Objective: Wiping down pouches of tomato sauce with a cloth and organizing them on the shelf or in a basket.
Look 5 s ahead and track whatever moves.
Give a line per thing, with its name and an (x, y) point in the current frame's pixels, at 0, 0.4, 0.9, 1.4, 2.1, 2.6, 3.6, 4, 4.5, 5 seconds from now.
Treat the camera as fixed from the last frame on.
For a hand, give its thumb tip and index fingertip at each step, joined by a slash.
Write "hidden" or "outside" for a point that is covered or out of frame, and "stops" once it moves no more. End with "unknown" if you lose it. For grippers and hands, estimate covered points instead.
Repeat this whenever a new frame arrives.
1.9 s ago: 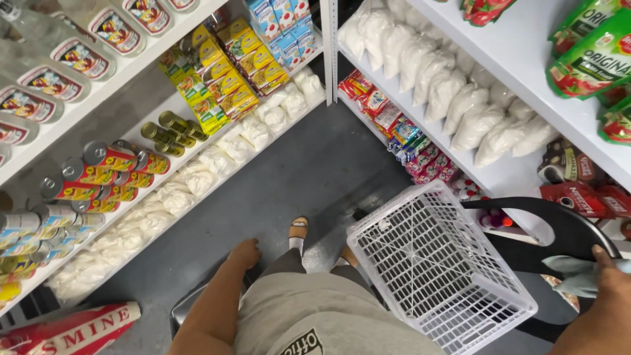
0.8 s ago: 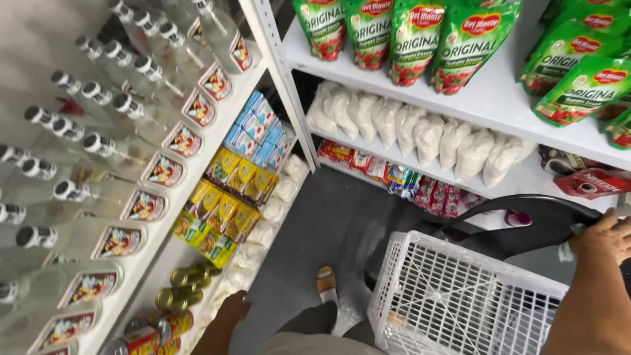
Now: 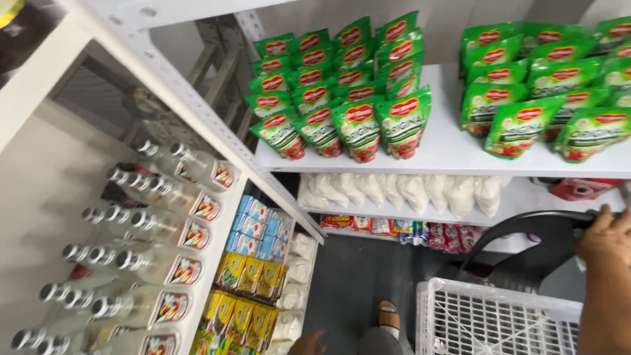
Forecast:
light blue-gray cloth: (576, 240) (572, 245) (472, 163) (383, 119) (440, 221) hidden hidden (425, 196) (329, 107) hidden
bunch of green tomato sauce pouches: (383, 126) (383, 126) (383, 126) (363, 118) (442, 190) (487, 338) (464, 321) (483, 304) stops
bunch of green tomato sauce pouches: (301, 133) (301, 133) (301, 133) (301, 133) (301, 133) (301, 133) (301, 133) (301, 133) (296, 121) (317, 163)
right hand: (579, 233)/(606, 202) (577, 234)/(602, 203) (470, 162)/(483, 152) (371, 127)/(379, 89) (438, 218)/(448, 210) (486, 341)/(494, 340) (487, 318)/(507, 318) (414, 184)/(428, 173) (324, 115)/(329, 91) (337, 167)/(341, 169)

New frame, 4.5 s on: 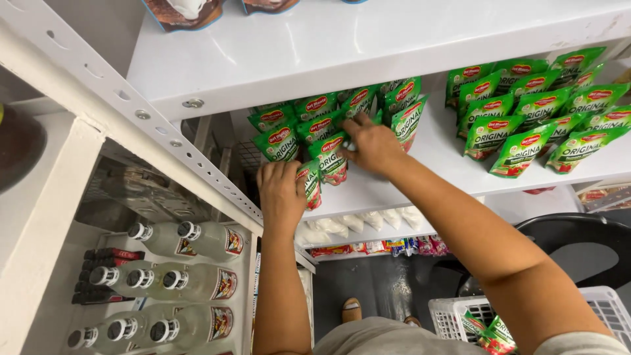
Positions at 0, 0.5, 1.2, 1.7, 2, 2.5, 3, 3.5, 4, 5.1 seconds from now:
light blue-gray cloth: (349, 146) hidden hidden hidden outside (546, 263) (470, 196) (406, 141) hidden hidden
bunch of green tomato sauce pouches: (320, 170) (377, 229) outside outside (487, 334) (487, 334) (487, 334) (487, 334) (487, 334) hidden
bunch of green tomato sauce pouches: (385, 102) (385, 102) (385, 102) (385, 102) (385, 102) (385, 102) (387, 124) (381, 129) (423, 197) (501, 336)
left hand: (306, 179)/(301, 165) (350, 222)/(360, 226) outside (516, 348)/(515, 349) (527, 246)/(531, 244) (383, 103)/(366, 69) (364, 102)/(351, 81) (366, 102)/(363, 101) (421, 196)/(418, 201) (497, 311)/(500, 312)
right hand: (344, 155)/(346, 129) (389, 222)/(392, 223) outside outside (503, 344)/(513, 342) (521, 256)/(556, 240) (410, 122)/(411, 75) (386, 106)/(385, 101) (449, 198)/(452, 203) (527, 343)/(530, 337)

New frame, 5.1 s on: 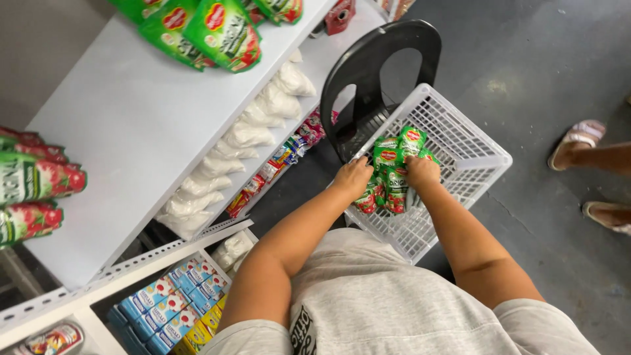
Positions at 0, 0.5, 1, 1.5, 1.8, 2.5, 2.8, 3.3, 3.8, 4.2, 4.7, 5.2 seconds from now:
light blue-gray cloth: hidden hidden hidden hidden hidden (424, 208) (426, 205) (423, 173) (299, 127) (108, 167) (37, 184) (125, 208)
bunch of green tomato sauce pouches: (391, 177) (396, 150) (396, 150) (396, 150) (396, 150) (396, 150) (396, 150) (396, 150) hidden hidden hidden hidden
bunch of green tomato sauce pouches: (35, 187) (35, 187) (28, 183) (55, 192) (8, 223) (395, 179) (393, 186) (376, 192) hidden hidden hidden hidden
green tomato sauce pouch: hidden hidden hidden hidden hidden hidden hidden (407, 190) (302, 164) (175, 303) (230, 300) (161, 333)
left hand: (363, 174)/(366, 172) (174, 204)/(165, 191) outside outside outside (375, 192)/(373, 196) (381, 188)/(380, 192) (361, 159)/(368, 140) (303, 165)/(299, 160) (179, 303)/(175, 303) (228, 308)/(224, 308) (158, 337)/(157, 332)
right hand: (407, 171)/(408, 164) (396, 171)/(398, 160) (23, 209)/outside outside outside (426, 187)/(430, 187) (417, 189)/(418, 184) (415, 160)/(421, 153) (308, 127)/(300, 122) (130, 191)/(111, 157) (2, 241)/outside (169, 228)/(125, 221)

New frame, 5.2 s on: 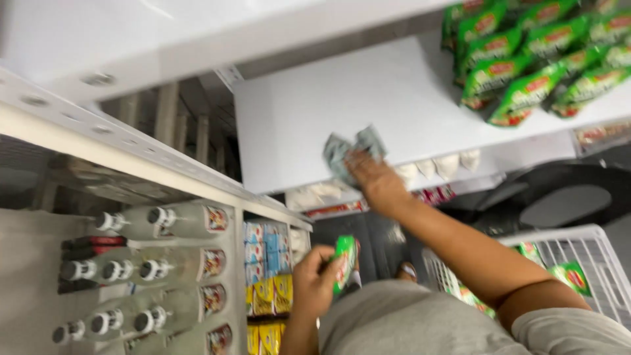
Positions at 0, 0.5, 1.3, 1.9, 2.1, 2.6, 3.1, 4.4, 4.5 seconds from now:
light blue-gray cloth: (350, 153) (448, 250) (399, 307) (451, 311) (483, 304) (516, 299) (467, 309) (462, 239) (425, 206)
green tomato sauce pouch: (344, 263) (417, 242) (412, 240) (423, 240) (440, 240) (397, 227) (396, 222) (416, 199) (391, 166)
left hand: (341, 264)/(340, 260) (418, 221)/(423, 212) (410, 293)/(405, 270) (431, 291)/(418, 277) (466, 296)/(447, 274) (407, 262)/(418, 240) (414, 263)/(415, 241) (410, 225)/(424, 219) (379, 196)/(390, 188)
right hand: (365, 187)/(345, 161) (434, 257)/(432, 239) (398, 325)/(393, 291) (452, 281)/(433, 283) (476, 283)/(475, 280) (513, 298)/(516, 286) (458, 295)/(457, 280) (438, 235)/(426, 209) (404, 197)/(398, 182)

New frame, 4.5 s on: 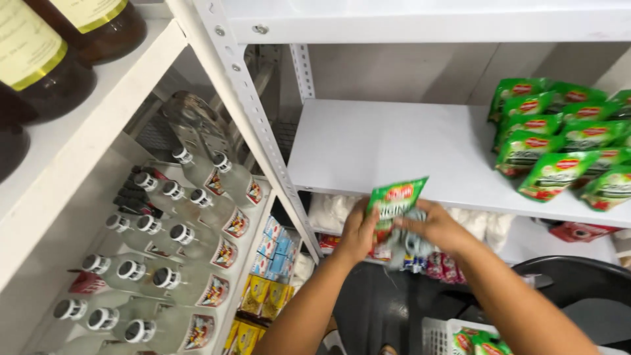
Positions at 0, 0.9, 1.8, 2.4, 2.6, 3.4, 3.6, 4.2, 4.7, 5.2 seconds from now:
light blue-gray cloth: (410, 240) (336, 122) (506, 341) (473, 354) outside (429, 284) (423, 301) (422, 309) (419, 257) (388, 141)
green tomato sauce pouch: (394, 205) (327, 99) (328, 114) stops
green tomato sauce pouch: hidden hidden hidden (466, 343) (491, 339) (423, 268) (403, 260) (404, 259) (376, 211) (376, 113)
left hand: (375, 207)/(385, 207) (334, 156)/(330, 144) (324, 162)/(329, 149) (437, 306)/(451, 301) (459, 326)/(465, 296) (411, 264)/(425, 269) (386, 250)/(398, 244) (380, 250)/(398, 251) (363, 191)/(375, 199) (338, 114)/(324, 106)
right hand: (395, 225)/(395, 213) (332, 100)/(334, 96) (510, 329)/(510, 329) outside/(482, 345) outside/(510, 338) (435, 286)/(435, 264) (423, 300)/(420, 278) (425, 292)/(414, 288) (399, 236)/(399, 205) (373, 128)/(378, 124)

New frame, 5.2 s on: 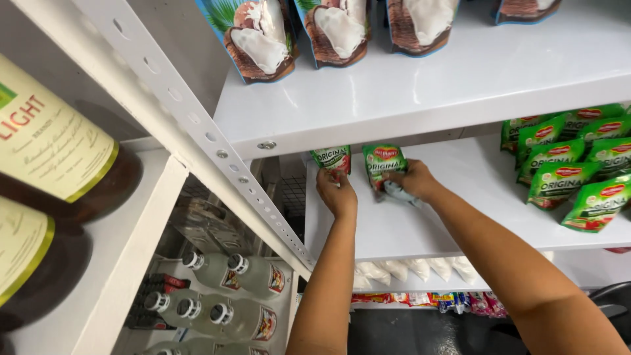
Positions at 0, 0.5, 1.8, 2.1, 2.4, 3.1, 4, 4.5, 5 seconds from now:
light blue-gray cloth: (401, 191) (378, 187) (393, 187) (390, 180) (389, 185) outside outside outside (559, 344)
green tomato sauce pouch: (384, 168) (359, 183) (372, 175) (365, 177) (364, 181) (363, 162) stops
green tomato sauce pouch: hidden hidden hidden hidden hidden hidden outside outside (536, 354)
left hand: (344, 175)/(327, 170) (346, 182)/(319, 171) (359, 182)/(355, 184) (364, 189)/(357, 181) (364, 196)/(360, 189) (378, 219)/(369, 208) outside outside (529, 347)/outside
right hand: (383, 181)/(386, 175) (365, 170)/(371, 155) (382, 170)/(380, 164) (373, 153)/(371, 147) (371, 156)/(369, 149) outside outside outside outside/(556, 328)

